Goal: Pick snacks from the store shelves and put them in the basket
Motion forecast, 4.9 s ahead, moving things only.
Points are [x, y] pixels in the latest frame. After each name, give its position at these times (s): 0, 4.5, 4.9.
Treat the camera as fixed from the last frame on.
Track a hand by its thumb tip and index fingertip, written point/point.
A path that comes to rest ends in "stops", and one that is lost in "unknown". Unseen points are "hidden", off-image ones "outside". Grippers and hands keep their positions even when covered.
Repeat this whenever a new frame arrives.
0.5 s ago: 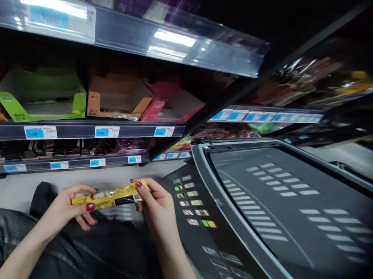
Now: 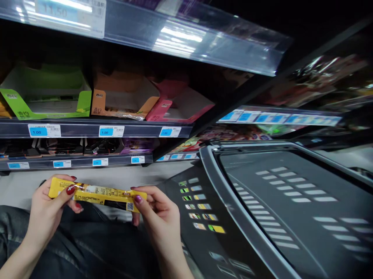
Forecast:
yellow milk tea sachet: hidden [71, 218] [100, 200]
left hand: [74, 185]/[72, 179] [59, 238]/[62, 236] [105, 201]/[104, 206]

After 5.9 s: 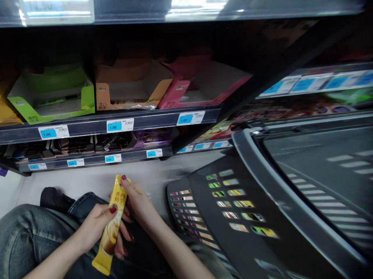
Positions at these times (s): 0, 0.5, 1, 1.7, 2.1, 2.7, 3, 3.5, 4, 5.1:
yellow milk tea sachet: [112, 225] [121, 209] [123, 208] [124, 210] [119, 190] [105, 184] [106, 184] [106, 184] [106, 188] [109, 179]
left hand: [118, 206]/[128, 221] [114, 215]/[128, 231] [129, 225]/[126, 218] [128, 225]/[128, 223] [108, 202]/[110, 199] [83, 180]/[85, 180] [84, 180]/[85, 182] [85, 189]/[82, 187] [81, 192]/[80, 194] [86, 184]/[87, 182]
right hand: [122, 173]/[116, 198] [142, 168]/[126, 184] [132, 174]/[128, 168] [132, 174]/[131, 173] [140, 171]/[141, 172] [133, 178]/[137, 179] [133, 177]/[138, 179] [139, 182]/[145, 185] [142, 182]/[148, 190] [140, 171]/[142, 167]

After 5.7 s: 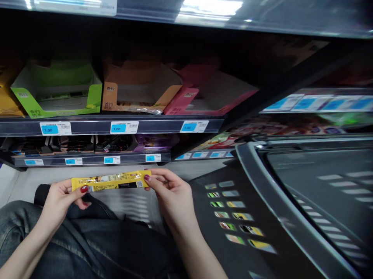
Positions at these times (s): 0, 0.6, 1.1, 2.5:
yellow milk tea sachet: [111, 181] [113, 181] [123, 186] [137, 225]
left hand: [87, 187]/[87, 191] [88, 185]/[90, 182] [102, 201]/[105, 192] [135, 271]/[135, 270]
right hand: [143, 176]/[146, 171] [147, 175]/[148, 166] [150, 176]/[152, 179] [153, 174]/[133, 173]

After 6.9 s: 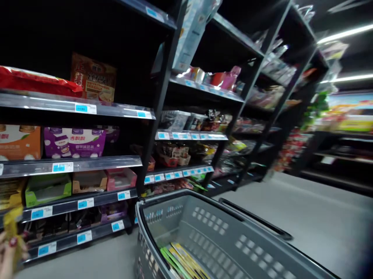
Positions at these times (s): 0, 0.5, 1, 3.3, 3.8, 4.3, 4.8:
yellow milk tea sachet: [4, 219] outside outside hidden hidden hidden hidden
yellow milk tea sachet: hidden hidden hidden hidden hidden outside [78, 274]

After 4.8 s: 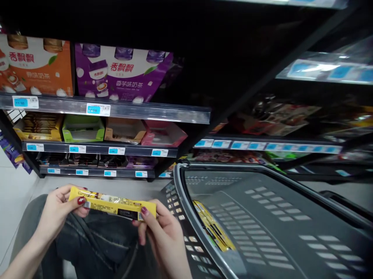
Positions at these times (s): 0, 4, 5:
yellow milk tea sachet: hidden [69, 184] [97, 217]
left hand: [85, 196]/[85, 191] [52, 193]/[65, 177] [74, 223]/[82, 208]

